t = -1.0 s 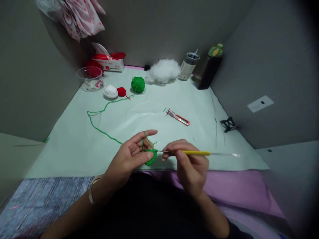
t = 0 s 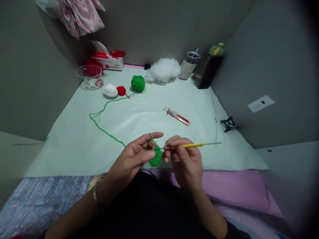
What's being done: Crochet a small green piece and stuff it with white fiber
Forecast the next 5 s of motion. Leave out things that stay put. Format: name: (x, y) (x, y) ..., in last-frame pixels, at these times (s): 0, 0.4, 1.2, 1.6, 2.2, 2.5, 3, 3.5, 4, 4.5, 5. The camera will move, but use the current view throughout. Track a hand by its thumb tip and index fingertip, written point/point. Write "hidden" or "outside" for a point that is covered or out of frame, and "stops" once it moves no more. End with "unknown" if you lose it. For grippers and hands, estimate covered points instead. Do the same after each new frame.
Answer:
small green crocheted piece: (156, 157) (160, 159) (155, 157) (152, 154) (158, 150) (152, 154) (156, 154) (157, 153) (162, 158) (155, 158) (151, 150)
yellow-handled crochet hook: (192, 145) (190, 147) (190, 140) (194, 159) (169, 184) (195, 155) (191, 149) (188, 147) (190, 140) (197, 142) (193, 167)
left hand: (157, 151)/(161, 134) (159, 157)/(161, 131) (160, 157)/(160, 131) (155, 156)/(159, 133) (160, 151)/(158, 130) (157, 151)/(157, 132) (161, 153)/(160, 129) (161, 154)/(160, 130) (163, 157)/(161, 129) (157, 156)/(159, 132) (154, 149)/(155, 132)
right hand: (178, 144)/(171, 145) (172, 146)/(166, 146) (176, 143)/(170, 146) (169, 156)/(163, 155) (159, 159)/(150, 156) (175, 151)/(170, 149) (171, 147)/(166, 146) (172, 144)/(167, 144) (177, 142)/(172, 145) (180, 145)/(172, 148) (167, 158)/(158, 155)

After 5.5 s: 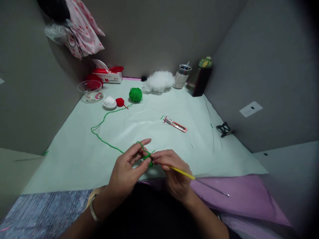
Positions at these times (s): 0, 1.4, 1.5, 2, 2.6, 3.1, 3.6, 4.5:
small green crocheted piece: (149, 160) (152, 171) (151, 171) (148, 162) (145, 158) (143, 162) (150, 165) (156, 171)
yellow-handled crochet hook: (183, 173) (184, 163) (186, 165) (187, 164) (179, 187) (176, 169) (184, 178) (180, 160)
left hand: (152, 156)/(150, 139) (155, 168)/(156, 144) (155, 167)/(156, 144) (153, 163)/(154, 144) (146, 158)/(152, 140) (148, 163)/(156, 145) (154, 158)/(154, 143) (159, 164)/(157, 143)
right hand: (162, 165)/(154, 163) (167, 165)/(162, 165) (169, 165)/(163, 164) (168, 162)/(163, 160) (159, 169)/(151, 166) (157, 163)/(150, 163) (161, 167)/(156, 161) (163, 158)/(156, 158)

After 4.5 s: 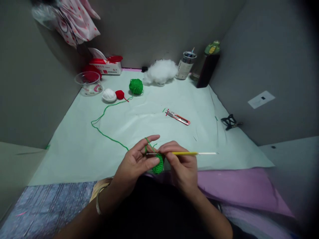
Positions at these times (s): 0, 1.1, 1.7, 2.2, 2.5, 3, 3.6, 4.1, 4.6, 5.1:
small green crocheted piece: (158, 164) (161, 164) (136, 133) (143, 105) (149, 103) (158, 104) (158, 122) stops
yellow-handled crochet hook: (184, 153) (188, 158) (196, 97) hidden hidden hidden (174, 113) stops
small tuft of white fiber: hidden hidden hidden hidden hidden hidden hidden hidden (145, 35) (132, 61)
left hand: (161, 158)/(159, 136) (164, 166)/(156, 152) (139, 128)/(143, 120) (145, 98)/(144, 95) (150, 89)/(148, 92) (145, 90)/(145, 92) (153, 98)/(151, 98) (156, 65)/(149, 51) (146, 33)/(147, 32) (137, 46)/(139, 52)
right hand: (165, 151)/(158, 151) (167, 155)/(162, 155) (185, 100)/(179, 102) (168, 108)/(167, 103) (149, 100)/(151, 98) (158, 98)/(155, 97) (157, 77)/(154, 63) (159, 70)/(159, 64) (152, 76)/(153, 72) (153, 76)/(152, 60)

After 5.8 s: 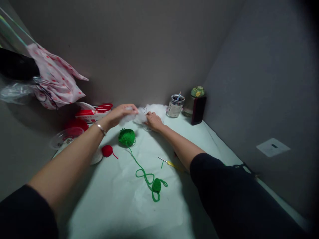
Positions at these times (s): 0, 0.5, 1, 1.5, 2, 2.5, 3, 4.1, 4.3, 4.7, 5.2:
small green crocheted piece: (157, 185) (157, 185) (157, 185) (157, 185) (157, 185) (157, 185) (157, 185) (157, 185) (157, 185) (156, 184) (155, 173)
small tuft of white fiber: (129, 118) (99, 153) (119, 194) (118, 197) (126, 191) (149, 186) (129, 149) (160, 145) (145, 171) (109, 191) (133, 208)
small black case: (135, 112) (135, 112) (135, 107) (135, 99) (173, 125) (212, 151) stops
left hand: (138, 111)/(136, 112) (113, 135)/(106, 135) (130, 179)/(126, 177) (130, 179)/(125, 179) (132, 172)/(135, 162) (148, 178)/(153, 173) (136, 136)/(136, 139) (155, 119)/(167, 126) (145, 143)/(148, 139) (117, 169)/(113, 170) (150, 199)/(145, 188)
right hand: (143, 123)/(143, 119) (142, 109)/(141, 109) (124, 114)/(126, 109) (133, 94)/(128, 91) (183, 148)/(186, 149) (147, 178)/(138, 174) (159, 114)/(161, 111) (156, 138)/(159, 137) (148, 175)/(143, 167) (166, 199)/(151, 204) (161, 190)/(156, 184)

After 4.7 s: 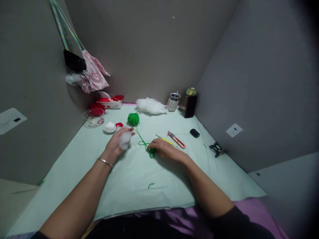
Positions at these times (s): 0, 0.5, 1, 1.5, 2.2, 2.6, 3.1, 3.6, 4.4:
small green crocheted piece: (153, 151) (153, 140) (145, 136) (148, 139) (144, 139) (146, 141) (148, 144) (145, 142) (148, 137)
small tuft of white fiber: (125, 139) (139, 147) (139, 149) (138, 143) (139, 146) (139, 145) (131, 138) (145, 148) (145, 150)
left hand: (131, 128)/(127, 129) (149, 142)/(146, 140) (144, 137)/(140, 140) (145, 141)/(143, 141) (141, 141)/(143, 138) (145, 144)/(144, 141) (123, 122)/(136, 126) (149, 143)/(146, 143) (145, 144)/(146, 139)
right hand: (158, 152)/(149, 152) (156, 139)/(153, 138) (153, 141)/(152, 139) (145, 145)/(146, 149) (149, 140)/(152, 145) (147, 144)/(148, 142) (149, 145)/(149, 150) (147, 143)/(148, 150) (149, 143)/(152, 147)

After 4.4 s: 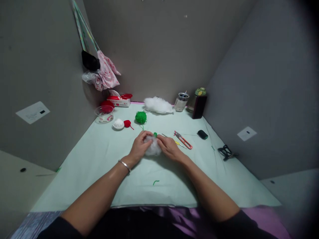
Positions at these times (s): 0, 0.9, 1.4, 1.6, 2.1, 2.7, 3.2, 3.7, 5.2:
right hand: (157, 140)/(160, 145) (154, 141)/(158, 144) (157, 139)/(160, 143) (158, 143)/(157, 145) (159, 140)/(162, 142) (159, 145)/(159, 146) (158, 141)/(161, 142) (156, 148)/(158, 145) (158, 139)/(161, 143)

